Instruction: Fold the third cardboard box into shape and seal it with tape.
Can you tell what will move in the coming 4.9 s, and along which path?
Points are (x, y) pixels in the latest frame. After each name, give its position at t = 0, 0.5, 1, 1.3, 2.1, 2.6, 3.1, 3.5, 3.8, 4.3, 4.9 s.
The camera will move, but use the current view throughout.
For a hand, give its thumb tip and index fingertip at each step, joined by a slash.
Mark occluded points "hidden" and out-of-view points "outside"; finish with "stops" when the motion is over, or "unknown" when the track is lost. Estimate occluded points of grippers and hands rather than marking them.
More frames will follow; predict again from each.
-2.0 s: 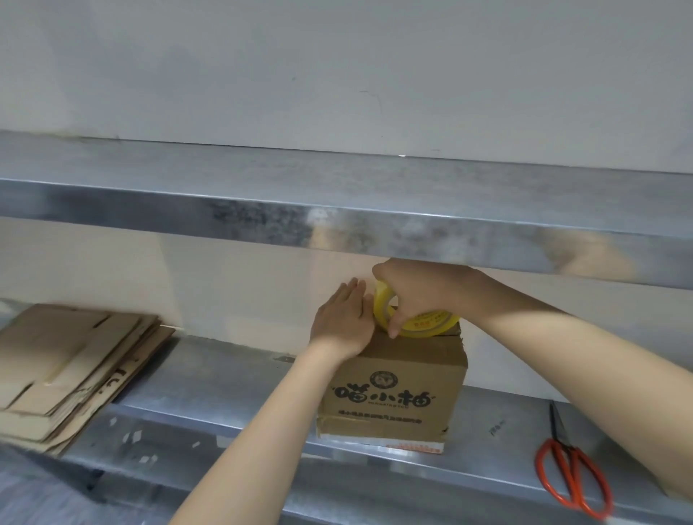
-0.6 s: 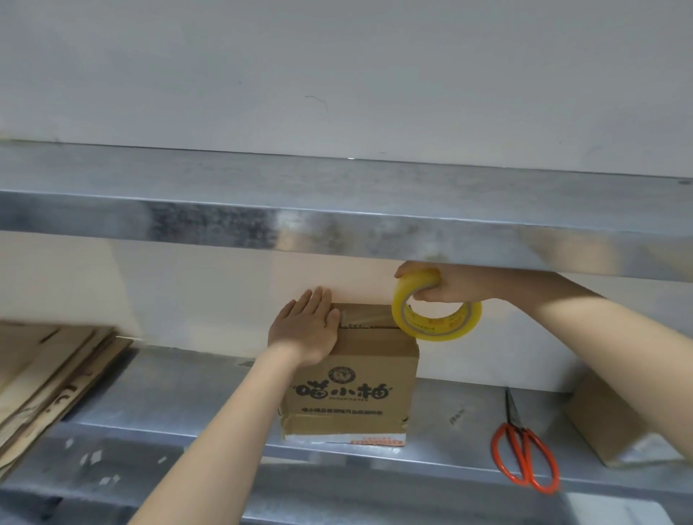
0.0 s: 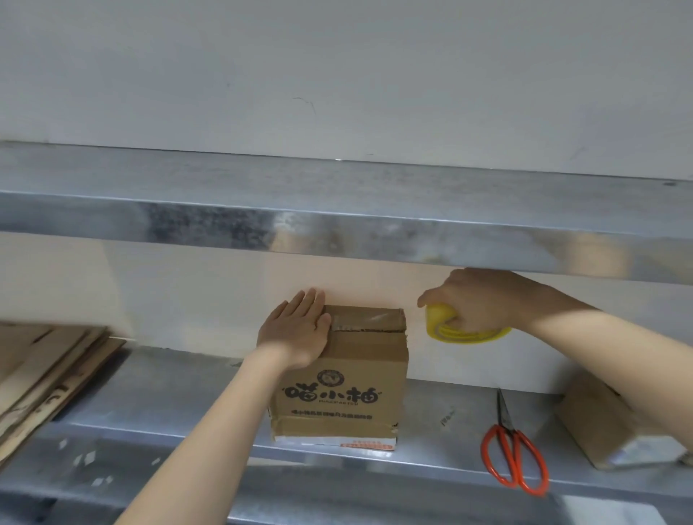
yellow tape roll: (466, 323) (475, 340) (472, 348) (467, 357) (448, 370) (442, 365) (448, 369) (498, 382) stops
red-handled scissors: (511, 445) (511, 445) (511, 445) (511, 445) (511, 445) (511, 445) (511, 445) (511, 445) (508, 446) (532, 447) (533, 410)
cardboard box with printed logo: (339, 378) (337, 377) (336, 376) (336, 376) (337, 377) (335, 375) (335, 379) (346, 380) (368, 379) (376, 383) (375, 379)
left hand: (324, 310)/(321, 287) (324, 307)/(323, 287) (327, 311)/(322, 287) (328, 312)/(322, 287) (378, 298)/(362, 265) (405, 324)/(373, 287) (406, 320)/(404, 306) (434, 395)/(421, 307) (463, 399)/(452, 304) (461, 342)/(432, 306) (425, 322)/(424, 313)
right hand: (438, 312)/(408, 298) (448, 315)/(405, 299) (451, 326)/(409, 308) (444, 332)/(408, 316) (424, 355)/(402, 325) (427, 363)/(413, 326) (429, 359)/(429, 317) (500, 374)/(520, 369) (503, 438)/(524, 449) (518, 434)/(537, 453) (509, 386)/(525, 421)

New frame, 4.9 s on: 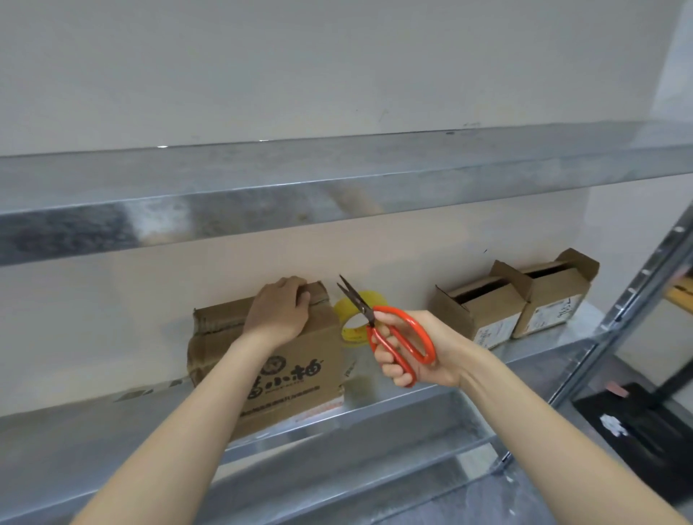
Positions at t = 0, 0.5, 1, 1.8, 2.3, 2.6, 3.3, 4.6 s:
yellow tape roll: (360, 316) (360, 316) (360, 316) (360, 316) (360, 316) (360, 316) (360, 316) (362, 292)
red-handled scissors: (390, 332) (381, 352) (365, 343) (376, 338) (399, 346) (400, 335) (402, 332) (444, 282)
left hand: (304, 291)/(304, 283) (312, 293)/(316, 282) (311, 290)/(316, 279) (310, 290)/(316, 280) (323, 290)/(335, 295) (326, 293)/(335, 306) (341, 298)/(340, 301) (385, 286)/(381, 272)
right hand: (370, 320)/(387, 344) (360, 329)/(378, 367) (345, 315)/(362, 350) (358, 308)/(381, 342) (371, 337)/(397, 357) (374, 325)/(403, 347) (380, 318)/(399, 346) (425, 276)/(433, 308)

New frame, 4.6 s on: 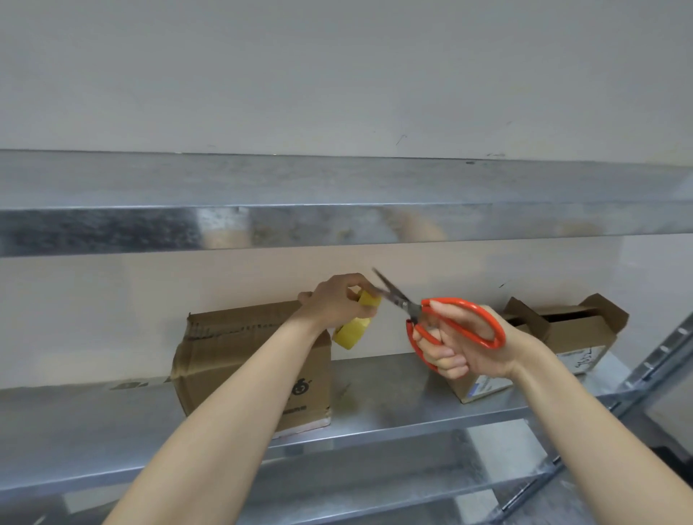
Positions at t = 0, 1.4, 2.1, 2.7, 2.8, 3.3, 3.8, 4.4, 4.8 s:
yellow tape roll: (356, 318) (375, 314) (359, 291) (360, 307) (356, 306) (328, 346) (321, 422) (340, 406) (347, 402)
red-handled scissors: (439, 323) (386, 393) stops
left hand: (385, 313)/(384, 298) (379, 285)/(376, 286) (317, 250)/(325, 260) (322, 280)/(309, 268) (322, 283)/(308, 266) (337, 275)/(329, 258) (335, 268)/(319, 261) (331, 279)/(318, 271) (330, 279)/(318, 273)
right hand: (423, 310)/(430, 344) (384, 385)/(392, 379) (387, 264)/(375, 280) (351, 285)/(372, 277) (345, 284)/(369, 276) (308, 309)/(364, 307) (310, 358)/(338, 350) (322, 355)/(339, 336) (327, 353)/(342, 340)

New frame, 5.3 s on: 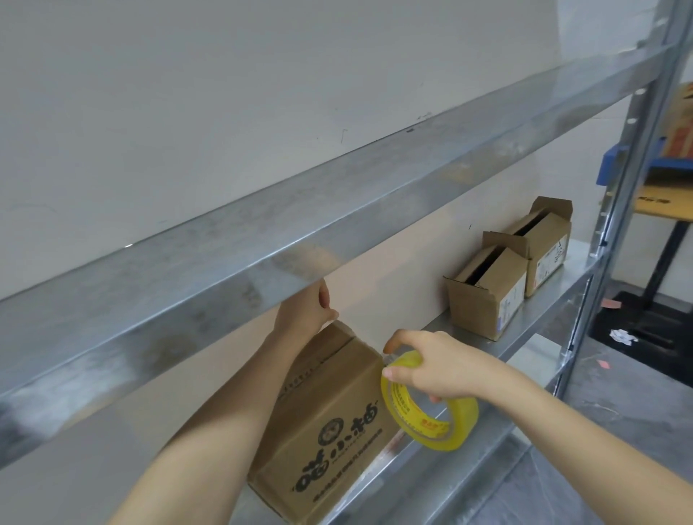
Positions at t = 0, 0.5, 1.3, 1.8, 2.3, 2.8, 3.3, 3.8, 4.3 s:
yellow tape roll: (429, 401) (432, 407) (439, 405) (437, 418) (437, 417) (423, 421) (420, 425) (414, 423) (412, 419)
left hand: (336, 313)/(326, 307) (333, 298)/(329, 305) (344, 319)/(350, 326) (353, 321)/(352, 327) (378, 323)/(377, 340) (379, 326)/(359, 346) (386, 326)/(361, 348) (387, 343)/(372, 326) (390, 338)/(367, 344)
right hand: (381, 365)/(382, 349) (383, 370)/(385, 355) (390, 363)/(393, 354) (391, 377)/(393, 366) (389, 373)/(393, 364) (381, 380)/(398, 375) (381, 380)/(399, 379) (382, 387)/(392, 365) (389, 417)/(389, 356)

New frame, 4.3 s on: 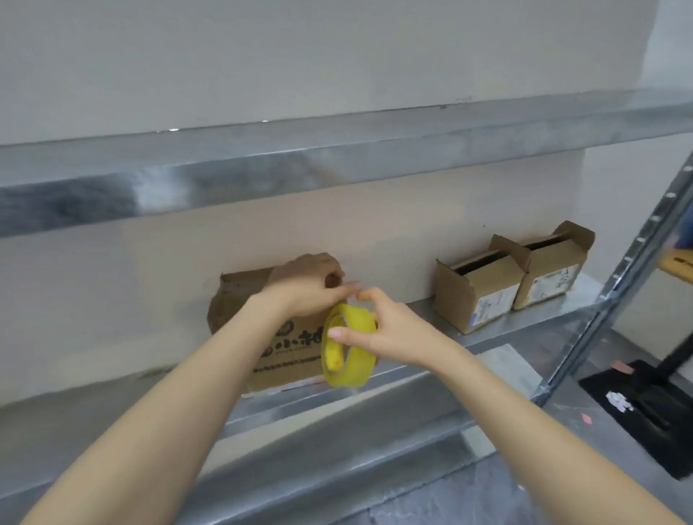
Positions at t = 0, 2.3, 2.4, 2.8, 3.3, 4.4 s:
yellow tape roll: (350, 345) (324, 363) (324, 363) (325, 365) (324, 365) (332, 360)
red-handled scissors: hidden hidden (423, 302) (425, 305) (416, 305) (409, 284)
cardboard box with printed logo: (277, 329) (302, 314) (300, 313) (301, 313) (299, 311) (294, 312)
left hand: (359, 282)/(341, 283) (354, 316)/(347, 275) (353, 316)/(346, 274) (353, 315)/(346, 274) (355, 315)/(347, 273) (362, 310)/(341, 273)

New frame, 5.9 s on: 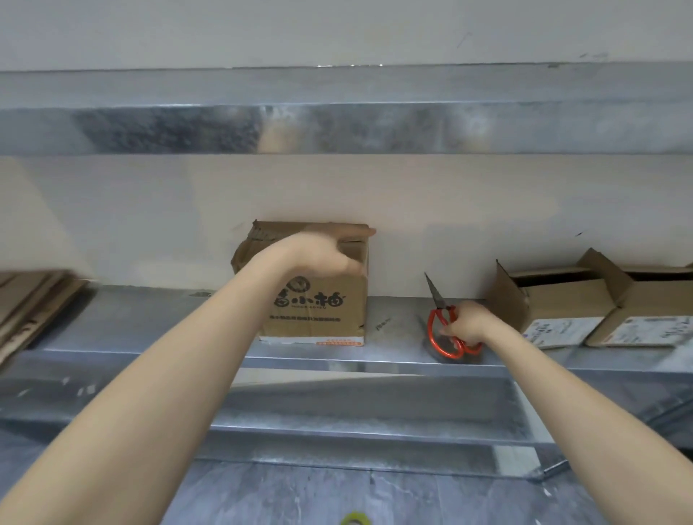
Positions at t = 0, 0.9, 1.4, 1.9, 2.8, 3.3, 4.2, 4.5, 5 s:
yellow tape roll: (355, 520) (355, 520) (355, 520) (355, 520) (355, 520) (355, 520) (361, 509) (362, 504) (333, 500)
cardboard box with printed logo: (307, 284) (307, 281) (312, 279) (317, 277) (305, 267) stops
left hand: (370, 266)/(374, 225) (338, 241)/(338, 221) (303, 250)/(307, 245) (308, 253)/(310, 240) (346, 323)/(347, 311) (359, 471)/(358, 451) (356, 512)/(360, 500) (353, 506)/(356, 501) (321, 503)/(328, 492)
right hand: (440, 330)/(451, 331) (398, 281)/(406, 258) (364, 262)/(357, 249) (366, 254)/(369, 255) (354, 359)/(374, 319) (399, 507)/(407, 473) (361, 518)/(364, 510) (367, 506)/(364, 504) (332, 503)/(336, 494)

